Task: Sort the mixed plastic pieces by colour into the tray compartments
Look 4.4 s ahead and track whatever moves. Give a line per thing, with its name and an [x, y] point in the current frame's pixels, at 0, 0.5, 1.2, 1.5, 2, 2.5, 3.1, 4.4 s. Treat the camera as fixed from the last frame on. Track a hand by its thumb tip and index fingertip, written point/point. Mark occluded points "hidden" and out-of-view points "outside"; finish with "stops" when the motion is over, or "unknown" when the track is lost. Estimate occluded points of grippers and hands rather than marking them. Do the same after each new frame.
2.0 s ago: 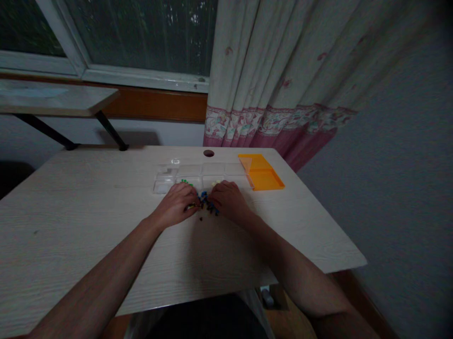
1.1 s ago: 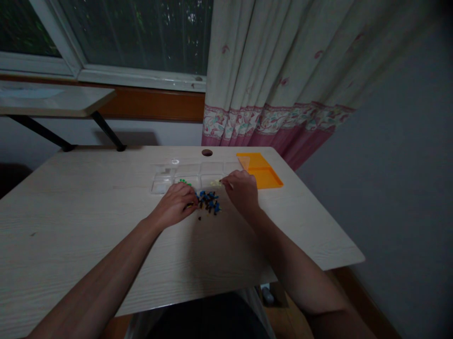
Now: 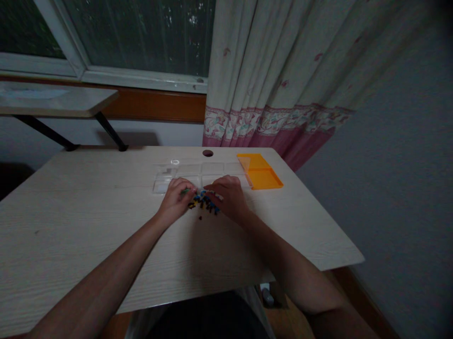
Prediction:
small dark brown plastic piece: hidden [199, 194] [199, 191] [219, 179] [232, 179] stops
small dark brown plastic piece: hidden hidden hidden hidden hidden hidden [198, 193] [222, 176]
left hand: [195, 189]/[194, 192] [198, 191]/[197, 194] [199, 191]/[200, 194] [199, 199]/[200, 196] [201, 209]/[202, 206] [202, 206]/[201, 206] [197, 192]/[195, 194] [200, 203]/[199, 198]
right hand: [206, 192]/[205, 189] [202, 195]/[201, 193] [205, 194]/[201, 193] [222, 179]/[221, 179] [236, 177]/[235, 179] [235, 179]/[234, 180] [200, 201]/[199, 194] [226, 177]/[225, 178]

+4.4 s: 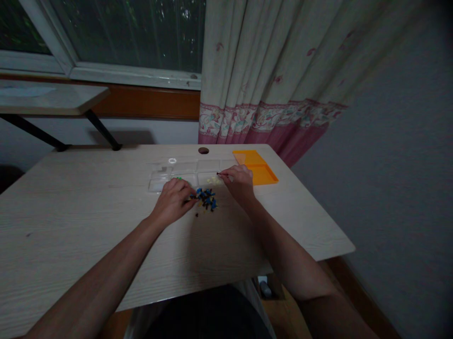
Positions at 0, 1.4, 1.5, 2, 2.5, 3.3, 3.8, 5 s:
small dark brown plastic piece: [218, 173] hidden hidden hidden [231, 176] stops
small dark brown plastic piece: hidden hidden hidden hidden [195, 191] [210, 178] [233, 173] hidden
left hand: [196, 200]/[195, 195] [194, 203]/[193, 199] [195, 203]/[193, 199] [194, 195]/[192, 195] [193, 190]/[192, 192] [192, 190]/[192, 190] [192, 191]/[193, 191] [197, 203]/[198, 198]
right hand: [222, 174]/[221, 174] [230, 172]/[229, 173] [230, 172]/[229, 173] [206, 188]/[206, 188] [196, 195]/[195, 197] [213, 179]/[213, 181] [238, 173]/[238, 174] [220, 176]/[219, 178]

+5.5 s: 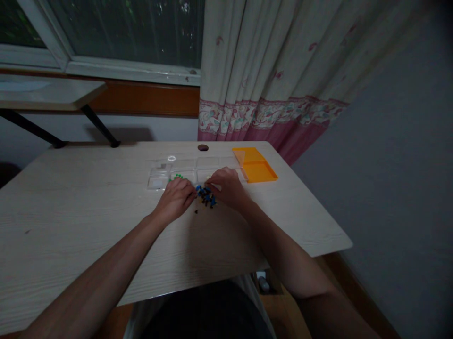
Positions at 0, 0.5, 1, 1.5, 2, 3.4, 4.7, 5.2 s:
small dark brown plastic piece: hidden [195, 188] [195, 189] [224, 170] [232, 172] hidden hidden hidden
left hand: [195, 194]/[194, 195] [194, 189]/[194, 190] [194, 189]/[193, 189] [191, 186]/[192, 182] [191, 187]/[194, 184] [192, 195]/[190, 194] [191, 185]/[189, 188] [194, 187]/[191, 192]
right hand: [207, 185]/[207, 185] [199, 194]/[197, 191] [199, 192]/[195, 193] [226, 172]/[225, 174] [235, 172]/[234, 174] [229, 171]/[228, 173] [199, 191]/[197, 187] [196, 192]/[196, 193]

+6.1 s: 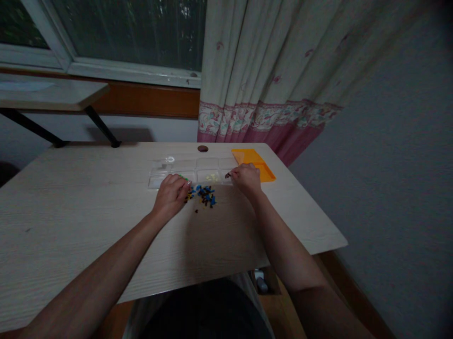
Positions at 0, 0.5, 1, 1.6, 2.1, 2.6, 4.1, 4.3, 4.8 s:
small dark brown plastic piece: hidden hidden hidden hidden hidden [195, 194] [195, 187] [213, 174] [226, 175]
left hand: [190, 184]/[189, 191] [191, 184]/[188, 191] [195, 201]/[191, 196] [194, 197]/[191, 196] [193, 193]/[190, 194] [195, 198]/[194, 196] [194, 186]/[192, 191] stops
right hand: [232, 172]/[232, 174] [233, 167]/[234, 171] [229, 168]/[231, 172] [225, 171]/[226, 175] [218, 176]/[220, 180] [218, 175]/[221, 179] [199, 190]/[197, 189] [216, 174]/[215, 176] [227, 172]/[226, 173]

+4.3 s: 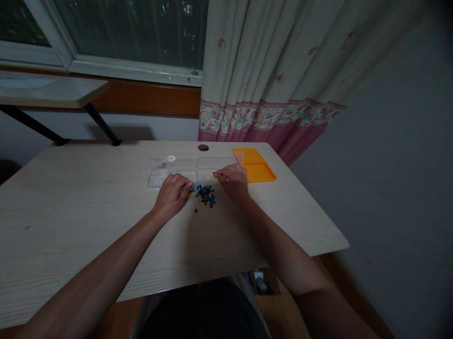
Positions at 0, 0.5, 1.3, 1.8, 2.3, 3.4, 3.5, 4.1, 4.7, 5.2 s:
small dark brown plastic piece: [214, 173] [226, 175] hidden hidden hidden hidden hidden hidden hidden hidden
small dark brown plastic piece: hidden hidden hidden hidden [195, 192] [198, 188] [199, 187] [226, 173] hidden hidden
left hand: [192, 185]/[190, 188] [191, 185]/[190, 189] [195, 198]/[197, 195] [197, 199]/[195, 193] [195, 193]/[193, 193] [195, 193]/[196, 189] [194, 193]/[197, 190] [195, 192]/[197, 189] [196, 199]/[203, 196] [200, 204]/[203, 203]
right hand: [216, 174]/[215, 175] [227, 171]/[226, 173] [224, 170]/[223, 172] [225, 170]/[222, 172] [220, 173]/[218, 174] [201, 193]/[198, 191] [201, 192]/[198, 191] [228, 171]/[228, 173] stops

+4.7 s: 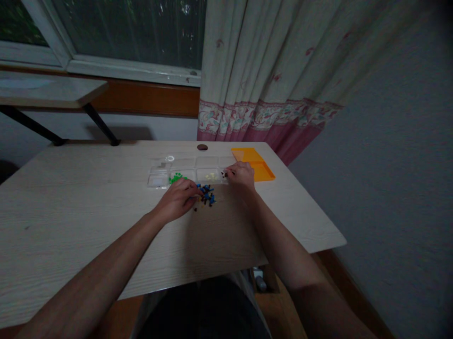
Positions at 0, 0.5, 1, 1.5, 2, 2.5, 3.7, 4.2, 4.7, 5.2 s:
small dark brown plastic piece: hidden hidden hidden [194, 184] [194, 185] [218, 168] hidden hidden hidden hidden
left hand: [195, 198]/[202, 195] [200, 203]/[202, 201] [199, 199]/[198, 199] [192, 183]/[191, 186] [193, 184]/[191, 192] [192, 185]/[191, 189] [200, 201]/[203, 195] [192, 196]/[199, 194] [195, 196]/[196, 196] [193, 186]/[189, 188]
right hand: [227, 169]/[226, 170] [226, 169]/[225, 171] [223, 168]/[221, 170] [196, 190]/[194, 184] [195, 189]/[195, 186] [221, 168]/[221, 168] [225, 167]/[225, 167] [226, 167]/[224, 167] [225, 167]/[223, 167] [205, 180]/[204, 179]

